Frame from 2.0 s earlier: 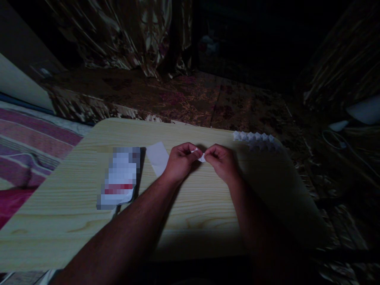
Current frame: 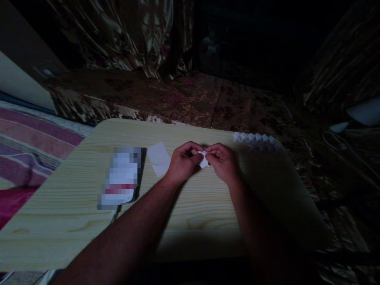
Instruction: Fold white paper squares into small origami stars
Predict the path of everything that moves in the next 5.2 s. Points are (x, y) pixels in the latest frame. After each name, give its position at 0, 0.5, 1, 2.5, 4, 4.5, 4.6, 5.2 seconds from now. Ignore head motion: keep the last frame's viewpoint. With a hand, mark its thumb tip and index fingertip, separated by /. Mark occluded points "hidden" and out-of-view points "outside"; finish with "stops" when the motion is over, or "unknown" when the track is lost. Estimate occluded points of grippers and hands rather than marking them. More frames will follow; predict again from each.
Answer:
left hand: (204, 155)/(203, 152) (205, 155)/(202, 153) (206, 155)/(204, 152) (207, 155)/(202, 150) (207, 157)/(203, 149) (210, 159)/(204, 150) stops

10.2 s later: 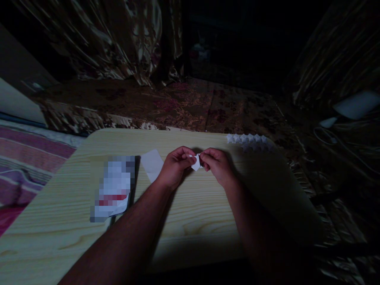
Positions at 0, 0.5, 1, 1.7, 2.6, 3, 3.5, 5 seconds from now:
white origami star: (195, 162) (193, 157) (192, 156) (192, 154) (193, 153) (194, 152) (195, 153) (195, 148)
left hand: (197, 159)/(194, 156) (192, 155)/(189, 152) (190, 153)/(188, 151) (192, 156)/(189, 150) (195, 157)/(189, 151) (194, 156)/(190, 150) (198, 156)/(192, 154) (194, 154)/(190, 150)

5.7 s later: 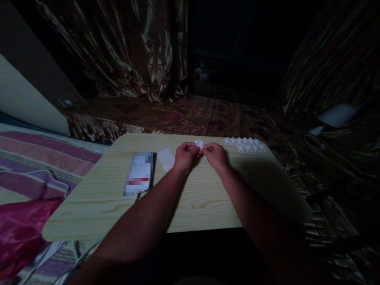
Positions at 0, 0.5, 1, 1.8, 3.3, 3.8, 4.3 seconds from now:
white origami star: (199, 144) (208, 145) (220, 146) (236, 147) stops
white paper square: (166, 158) (166, 158) (166, 158) (166, 158) (166, 157) (187, 151) (190, 152)
left hand: (200, 148)/(196, 146) (203, 149)/(199, 147) (206, 152)/(203, 151) (206, 152)/(203, 152) (190, 154)/(185, 151) (186, 153)/(187, 147) (189, 157)/(184, 150)
right hand: (204, 149)/(203, 149) (213, 148)/(212, 148) unknown

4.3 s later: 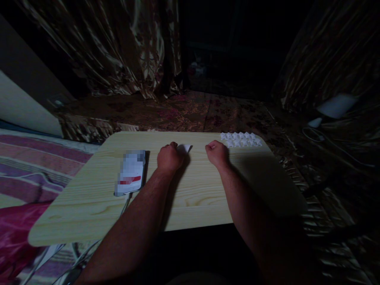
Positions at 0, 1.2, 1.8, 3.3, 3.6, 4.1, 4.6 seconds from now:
white paper square: (185, 149) (189, 151) (191, 154) (197, 152) stops
left hand: (183, 154)/(177, 147) (187, 154)/(186, 148) (186, 150)/(182, 139) (189, 147)/(187, 140) (188, 147)/(187, 144) (186, 145)/(183, 142) (192, 145)/(192, 147)
right hand: (209, 146)/(208, 148) (201, 148)/(200, 151) (201, 147)/(199, 148) (198, 149)/(196, 144) (198, 149)/(194, 144) (198, 151)/(192, 147) (200, 148)/(194, 143)

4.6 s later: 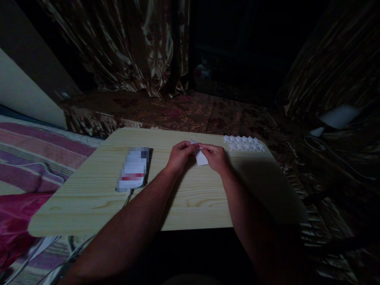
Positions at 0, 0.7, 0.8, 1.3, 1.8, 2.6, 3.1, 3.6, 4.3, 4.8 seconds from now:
left hand: (197, 146)/(196, 148) (200, 151)/(197, 147) stops
right hand: (204, 149)/(198, 144) (203, 147)/(202, 144) (202, 148)/(201, 145) (202, 148)/(203, 144) (202, 148)/(203, 148) (202, 148)/(204, 148) (202, 148)/(204, 148) (201, 148)/(204, 148) (202, 148)/(205, 151) (205, 147)/(207, 148)

